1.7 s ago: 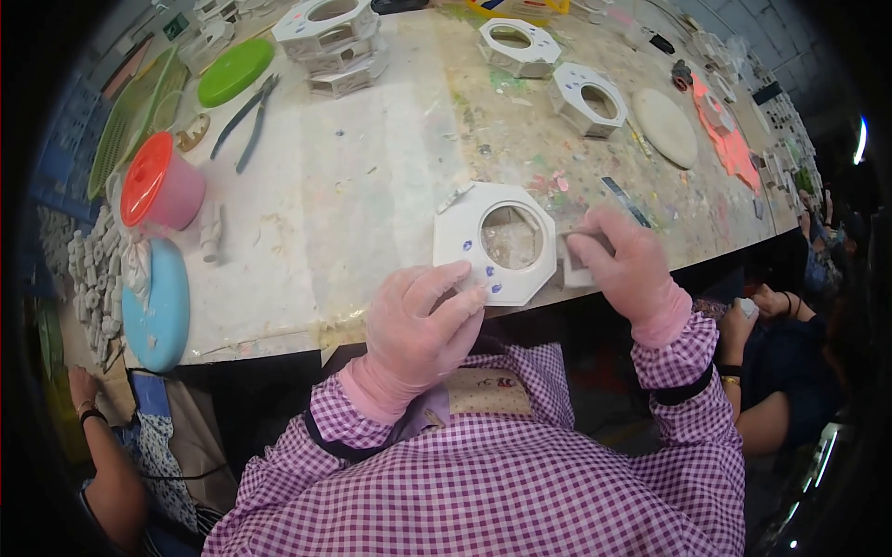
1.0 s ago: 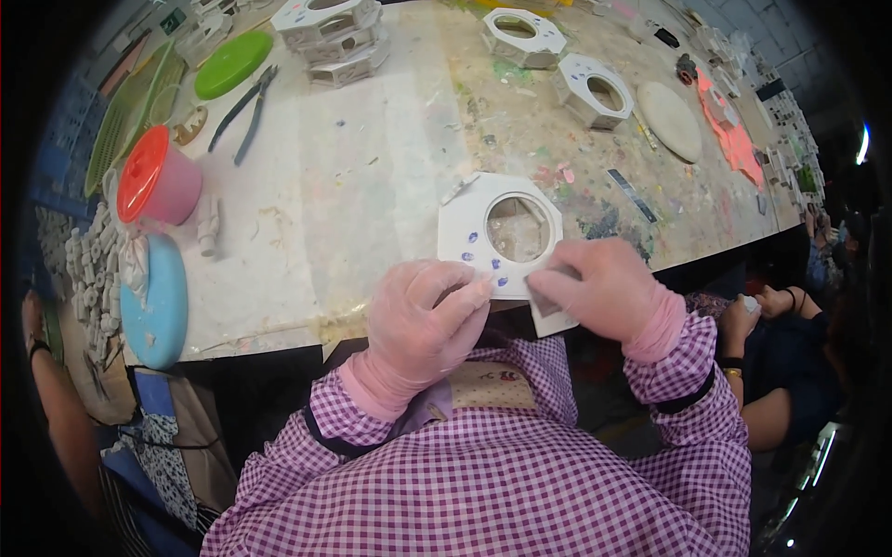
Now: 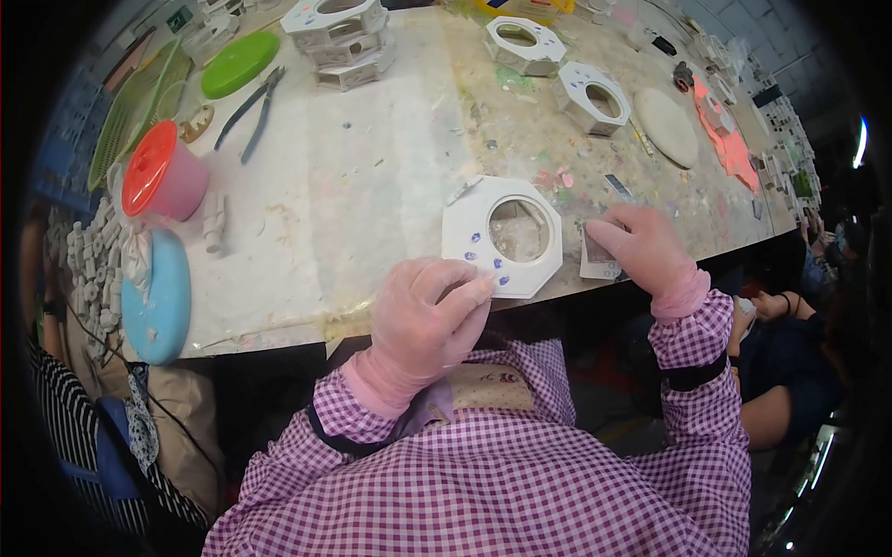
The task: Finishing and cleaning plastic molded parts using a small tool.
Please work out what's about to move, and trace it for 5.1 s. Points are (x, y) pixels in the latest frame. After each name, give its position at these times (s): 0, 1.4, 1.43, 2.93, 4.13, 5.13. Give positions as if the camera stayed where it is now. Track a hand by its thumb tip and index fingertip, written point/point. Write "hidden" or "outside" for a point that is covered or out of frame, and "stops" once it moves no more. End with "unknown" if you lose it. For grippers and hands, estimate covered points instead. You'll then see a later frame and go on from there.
white octagonal molded frame: (502, 238) (502, 239) (503, 238) (505, 238) (494, 207) (503, 236)
folded piece of sandpaper: (599, 252) (560, 264) (556, 264) (532, 297) (448, 231) (526, 263)
left hand: (474, 297)/(491, 286) (484, 301)/(475, 277) (483, 299)/(474, 276) (478, 298)/(468, 257) (479, 307)/(491, 292) (474, 301)/(490, 286)
right hand: (585, 231)/(594, 242) (542, 272)/(540, 254) (538, 274)/(536, 257) (526, 304)/(533, 295) (463, 237)/(474, 233) (540, 254)/(534, 247)

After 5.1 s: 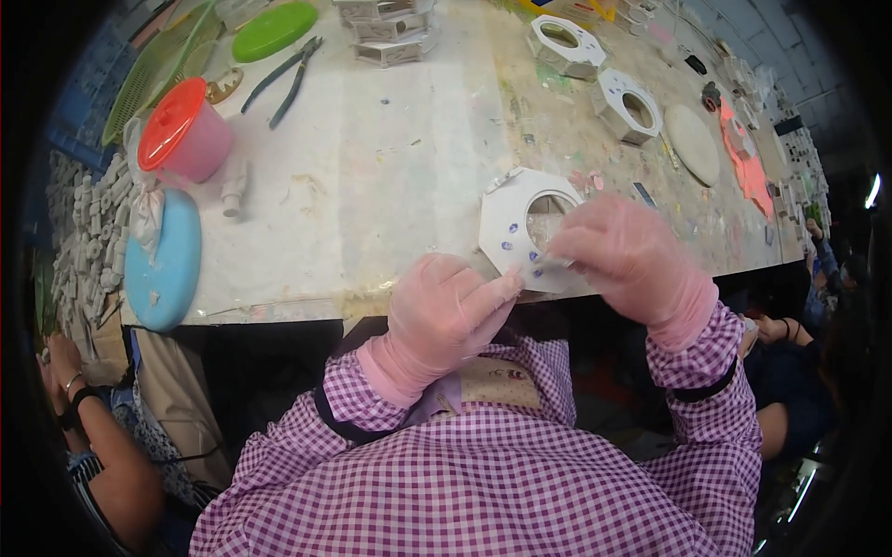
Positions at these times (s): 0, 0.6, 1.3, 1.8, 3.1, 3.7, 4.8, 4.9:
folded piece of sandpaper: (556, 259) (590, 238) (546, 234) (538, 231) (568, 258) (580, 304) (574, 166) (586, 170)
right hand: (571, 252)/(567, 244) (580, 252)/(578, 239) (552, 236)/(546, 223) (561, 229)/(552, 219) (562, 262)/(563, 252) (569, 285)/(570, 275) (563, 170)/(577, 167) (576, 159)/(590, 159)

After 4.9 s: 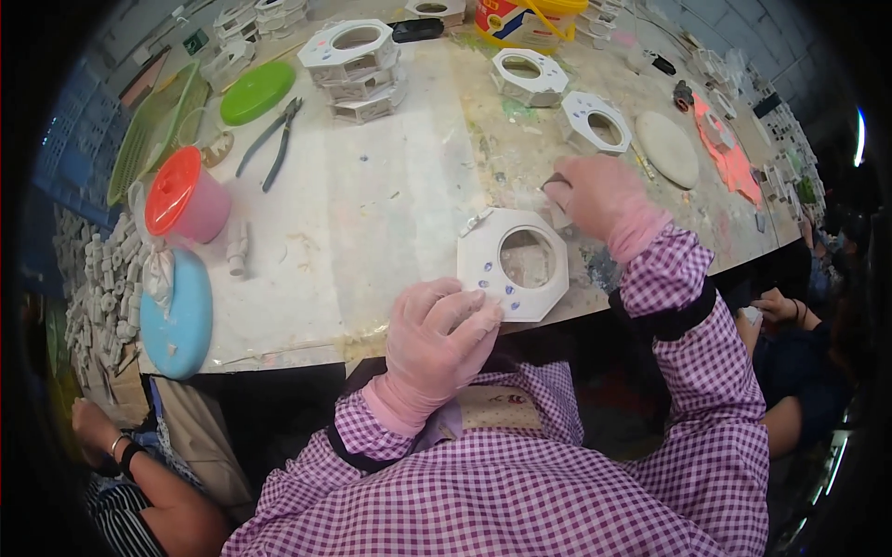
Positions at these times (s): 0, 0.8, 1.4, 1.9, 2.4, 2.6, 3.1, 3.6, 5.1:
white octagonal molded frame: (511, 265) (512, 266) (496, 249) (495, 246) (436, 220) (439, 219) (462, 233) (519, 242) (541, 250)
folded piece of sandpaper: (557, 198) (577, 242) (579, 239) (575, 240) (542, 243) (506, 248) (541, 223) (557, 251) hidden
thin black scraper blade: (629, 221) (629, 221) (629, 221) (629, 221) (629, 221) (629, 221) (629, 221) (630, 228) (591, 251)
left hand: (483, 322)/(498, 312) (488, 329)/(522, 274) (493, 332)/(486, 234) (497, 325)/(491, 237) (441, 275)/(435, 229) (461, 274)/(434, 233) (483, 294)/(457, 247) (526, 292)/(511, 258) (549, 303)/(535, 265)
right hand: (547, 189)/(562, 186) (568, 229)/(568, 224) (575, 226)/(568, 222) (575, 231)/(571, 226) (534, 239)/(524, 224) (496, 244)/(491, 234) (528, 219)/(528, 215) (625, 237)/(630, 221) (594, 275)/(581, 240)

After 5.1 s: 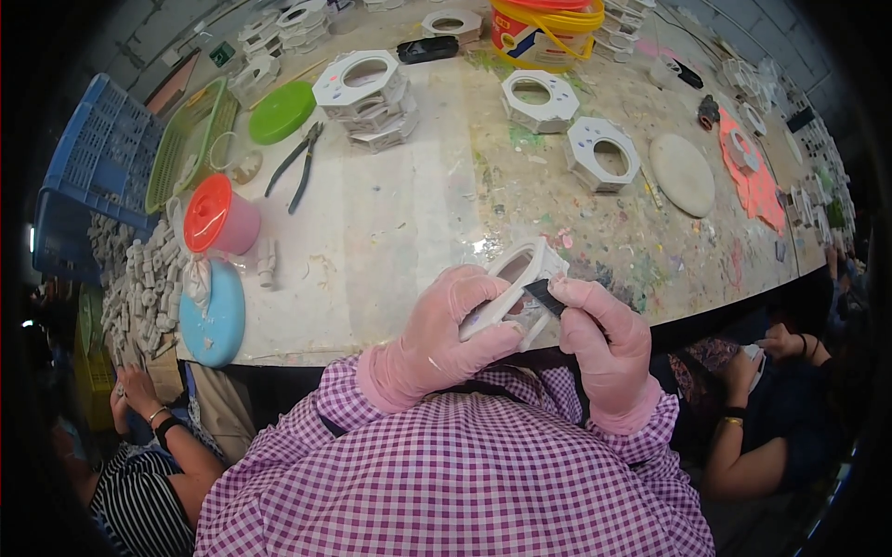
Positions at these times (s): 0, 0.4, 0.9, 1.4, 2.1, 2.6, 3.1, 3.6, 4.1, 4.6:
thin black scraper blade: (553, 302) (551, 306) (531, 318) (542, 313) (543, 305) (546, 302) (542, 305) (546, 305) stops

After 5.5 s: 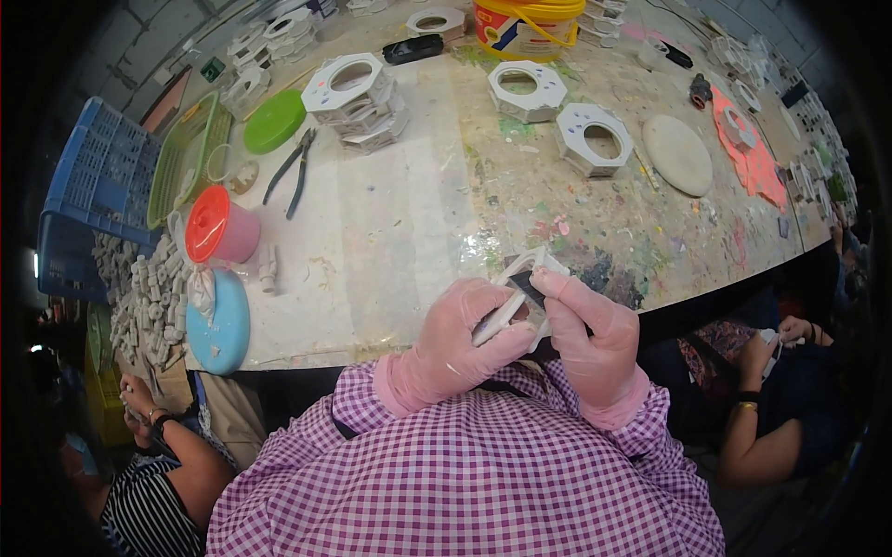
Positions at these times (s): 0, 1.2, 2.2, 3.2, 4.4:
thin black scraper blade: (537, 295) (530, 302) (571, 285) (547, 300) (556, 298)
left hand: (530, 336)/(522, 314) (530, 332)/(524, 312) (521, 326)/(513, 310) (526, 343)/(514, 305) (475, 336)/(504, 292)
right hand: (546, 301)/(536, 276) (542, 306)/(532, 283) (562, 291)/(569, 263) (552, 313)/(552, 293) (562, 311)/(566, 291)

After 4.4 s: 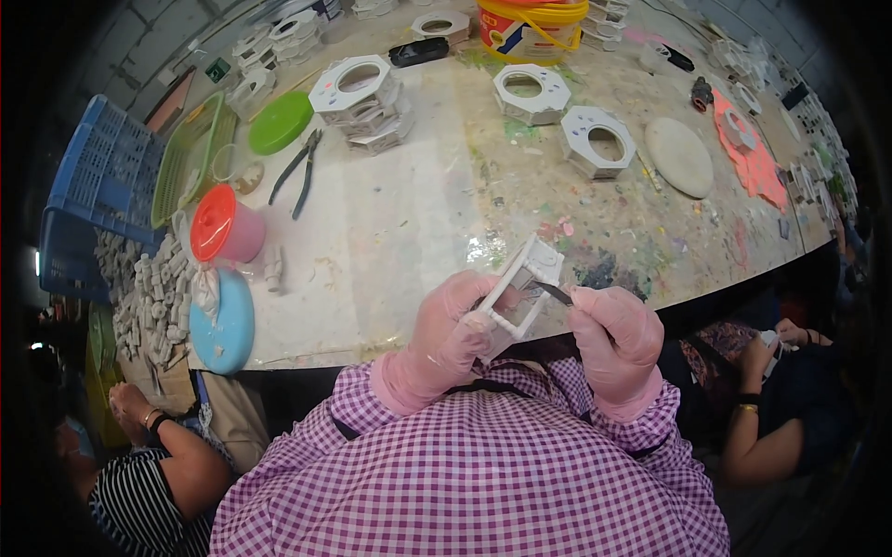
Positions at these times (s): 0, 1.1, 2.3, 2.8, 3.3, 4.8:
white octagonal molded frame: (516, 295) (490, 277) (460, 303) stops
thin black scraper blade: (562, 297) (555, 306) (543, 332) (518, 352) (514, 357) (505, 345)
left hand: (483, 333)/(510, 292) (529, 357)/(494, 296) (496, 354)/(477, 319) (488, 351)/(479, 314) stops
right hand: (568, 309)/(572, 289) (569, 329)/(564, 318) (546, 343)/(543, 320) (518, 363)/(507, 341) (508, 364)/(509, 339) (508, 355)/(510, 331)

